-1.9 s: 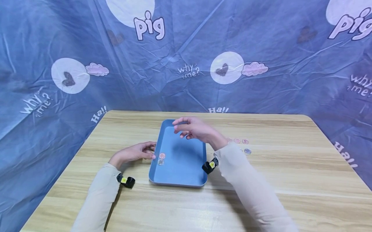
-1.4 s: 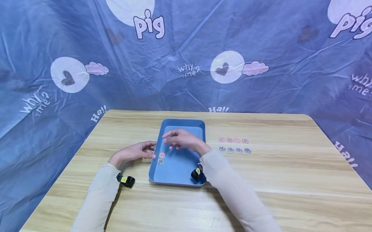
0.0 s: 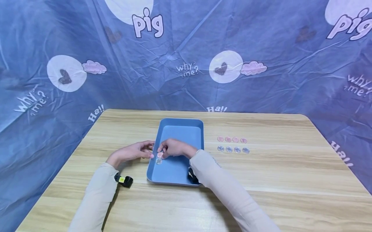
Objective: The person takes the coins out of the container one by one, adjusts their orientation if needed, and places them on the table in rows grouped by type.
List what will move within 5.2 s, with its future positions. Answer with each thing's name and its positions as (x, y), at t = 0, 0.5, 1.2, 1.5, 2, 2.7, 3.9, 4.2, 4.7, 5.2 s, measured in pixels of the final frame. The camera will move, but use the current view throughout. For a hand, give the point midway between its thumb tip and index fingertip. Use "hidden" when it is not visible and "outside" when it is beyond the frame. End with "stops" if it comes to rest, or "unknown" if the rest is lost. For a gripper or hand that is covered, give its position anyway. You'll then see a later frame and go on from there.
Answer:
pink coin: (160, 155) (161, 155) (161, 155) (160, 156) (160, 153) (158, 144) (187, 126) (202, 125) (229, 123) (246, 125)
right hand: (162, 158) (163, 158) (163, 157) (163, 157) (163, 154) (160, 144) (190, 126) (205, 125) (233, 123) (250, 125)

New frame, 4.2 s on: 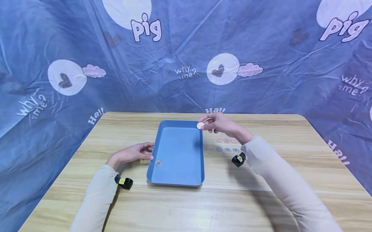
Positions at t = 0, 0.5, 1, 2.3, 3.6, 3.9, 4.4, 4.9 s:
pink coin: (201, 126) (226, 123) (243, 125) (250, 140) stops
right hand: (204, 126) (231, 124) (248, 125) (254, 141) (255, 139) (256, 132) (245, 127) (215, 130)

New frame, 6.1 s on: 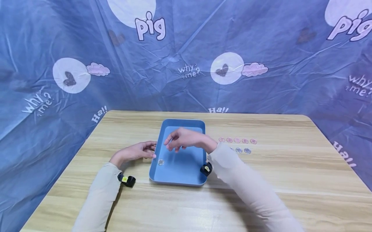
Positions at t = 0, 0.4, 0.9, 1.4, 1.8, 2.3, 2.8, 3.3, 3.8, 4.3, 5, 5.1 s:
blue-patterned silver coin: (161, 162) (161, 162) (161, 162) (160, 162) (161, 163) (162, 163) (163, 163) (164, 163) (163, 155) (172, 146) (204, 137) (209, 137)
right hand: (168, 148) (165, 157) (164, 163) (163, 164) (163, 165) (165, 166) (165, 166) (166, 166) (165, 157) (175, 148) (208, 139) (213, 139)

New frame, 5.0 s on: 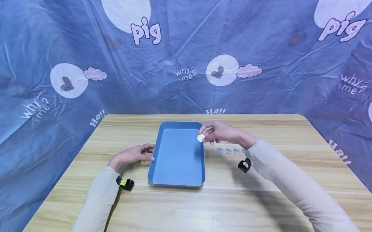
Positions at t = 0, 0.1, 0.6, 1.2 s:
blue-patterned silver coin: (201, 138) (206, 138) (234, 142) hidden
right hand: (205, 139) (210, 140) (238, 144) unknown

